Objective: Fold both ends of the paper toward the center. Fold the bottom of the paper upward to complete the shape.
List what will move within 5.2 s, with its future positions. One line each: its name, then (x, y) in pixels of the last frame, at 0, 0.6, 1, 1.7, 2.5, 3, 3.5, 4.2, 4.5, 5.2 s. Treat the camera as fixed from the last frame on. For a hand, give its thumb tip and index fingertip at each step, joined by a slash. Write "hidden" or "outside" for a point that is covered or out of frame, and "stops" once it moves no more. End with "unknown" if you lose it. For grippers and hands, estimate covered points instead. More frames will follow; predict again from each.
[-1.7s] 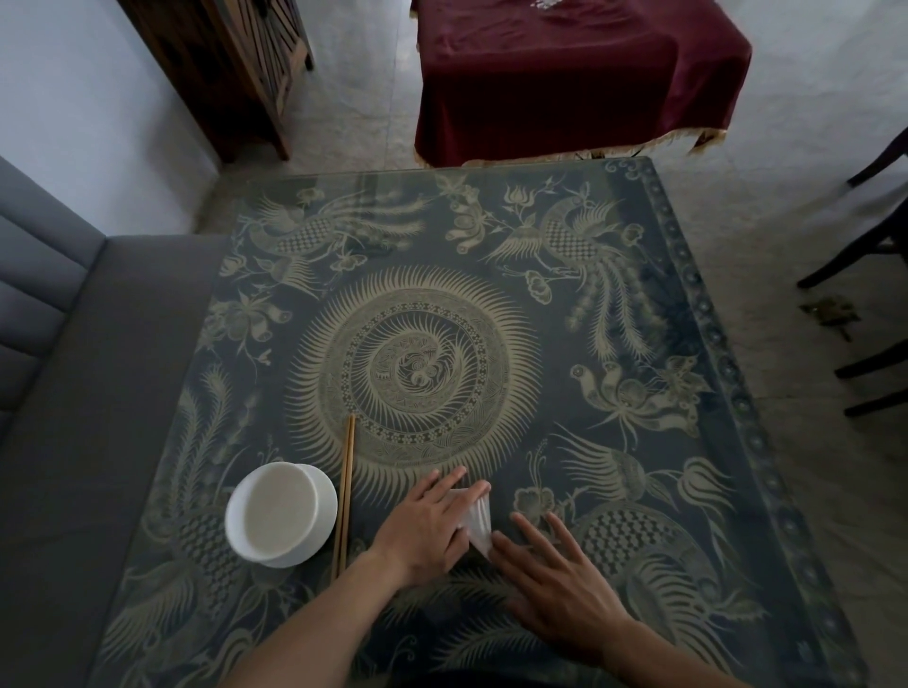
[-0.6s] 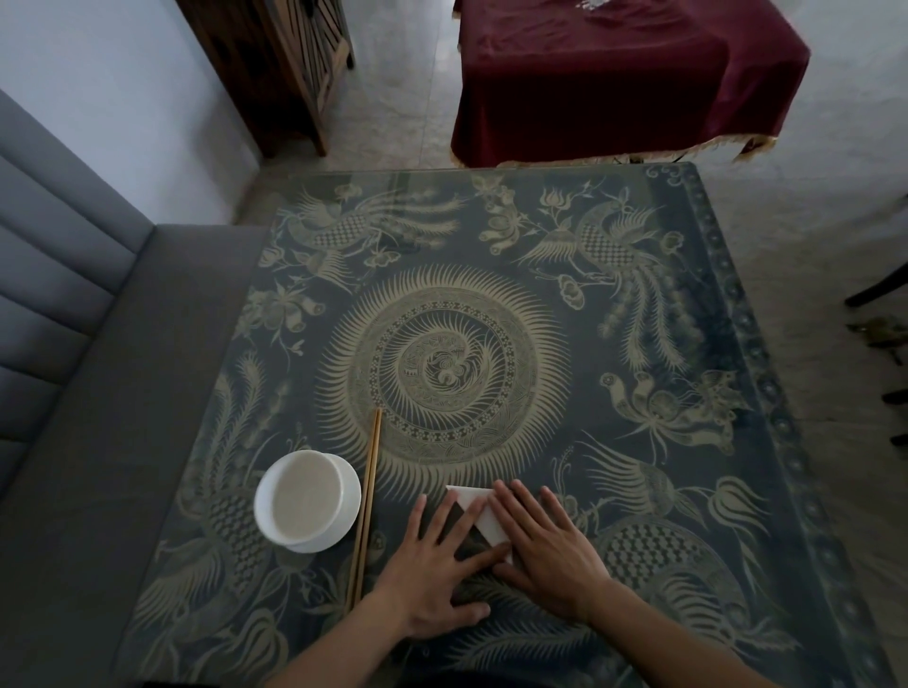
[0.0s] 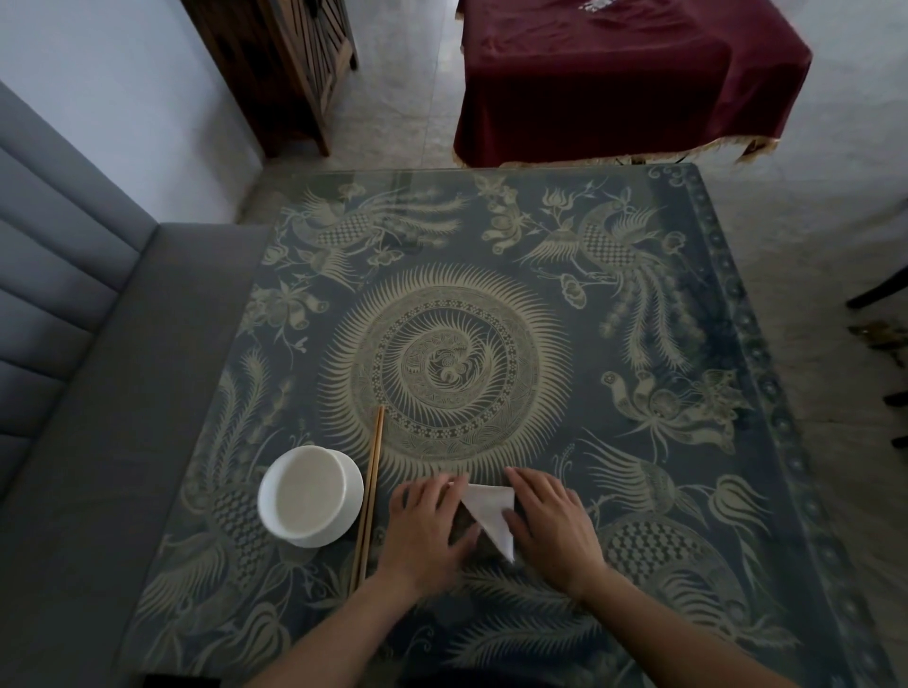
white folded paper napkin: (494, 511) (494, 510) (493, 513) (487, 445) (501, 508) stops
left hand: (479, 518)/(463, 474) (473, 495)/(463, 480) (477, 492)/(469, 484) (474, 462)/(473, 454) (495, 524)/(492, 516) (500, 503)/(488, 488) (501, 495)/(492, 468) (495, 570)/(500, 503) (497, 566)/(510, 496) (488, 592)/(499, 519)
right hand: (504, 511)/(511, 468) (499, 501)/(507, 479) (498, 501)/(498, 479) (500, 461)/(501, 455) (516, 533)/(519, 520) (528, 526)/(540, 524) (529, 529)/(535, 508) (517, 603)/(520, 530) stops

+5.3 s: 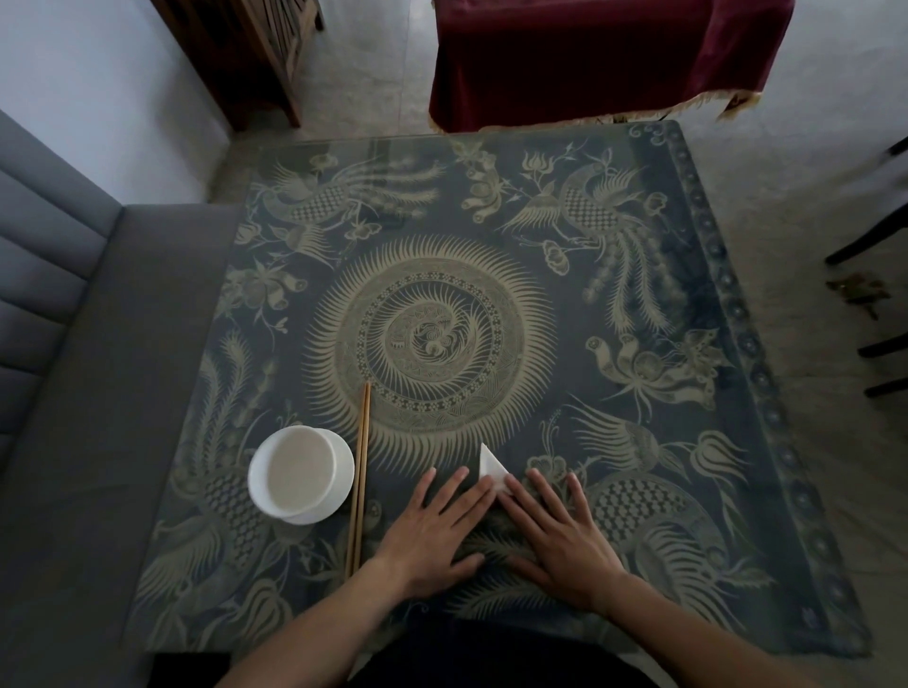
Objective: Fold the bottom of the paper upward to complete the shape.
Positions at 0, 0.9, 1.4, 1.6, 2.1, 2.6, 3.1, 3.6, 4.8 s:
white folded paper napkin: (492, 470) (495, 473) (492, 477) (494, 478) (495, 479) (496, 475) (495, 475) (495, 475) (473, 489)
left hand: (482, 553)/(489, 485) (481, 519)/(484, 471) (483, 509)/(481, 457) (478, 508)/(478, 456) (493, 504)/(491, 449) (481, 507)/(489, 471) (473, 482)/(472, 486) (485, 484)/(475, 486) (453, 474)/(454, 483)
right hand: (509, 557)/(509, 494) (510, 552)/(511, 487) (515, 539)/(514, 481) (523, 542)/(524, 484) (517, 543)/(514, 488) (517, 524)/(515, 484) (517, 507)/(514, 485) (512, 505)/(514, 489) (483, 497)/(486, 484)

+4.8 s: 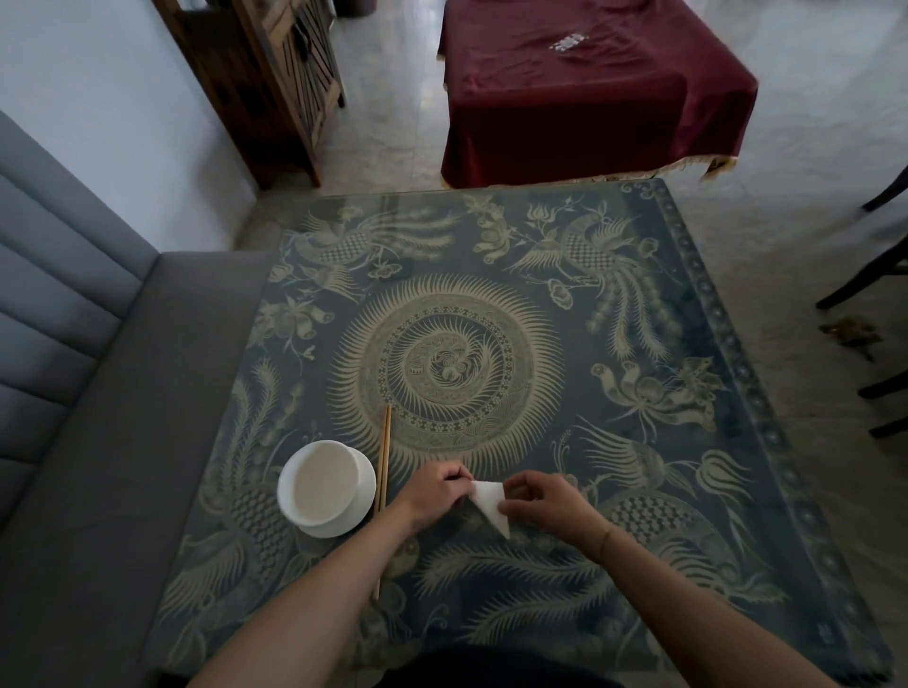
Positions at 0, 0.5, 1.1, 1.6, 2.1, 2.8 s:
white folded paper napkin: (491, 501) (458, 509) (426, 489) (420, 486) (410, 480) (409, 481)
left hand: (472, 486)/(473, 494) (447, 487)/(446, 486) (420, 492)/(415, 489) (407, 487)/(402, 477) (404, 492)/(400, 480) (404, 496)/(400, 487)
right hand: (500, 507)/(503, 496) (468, 501)/(471, 501) (439, 493)/(443, 493) (433, 490)/(434, 495) (425, 479)/(428, 480) (423, 480)/(429, 480)

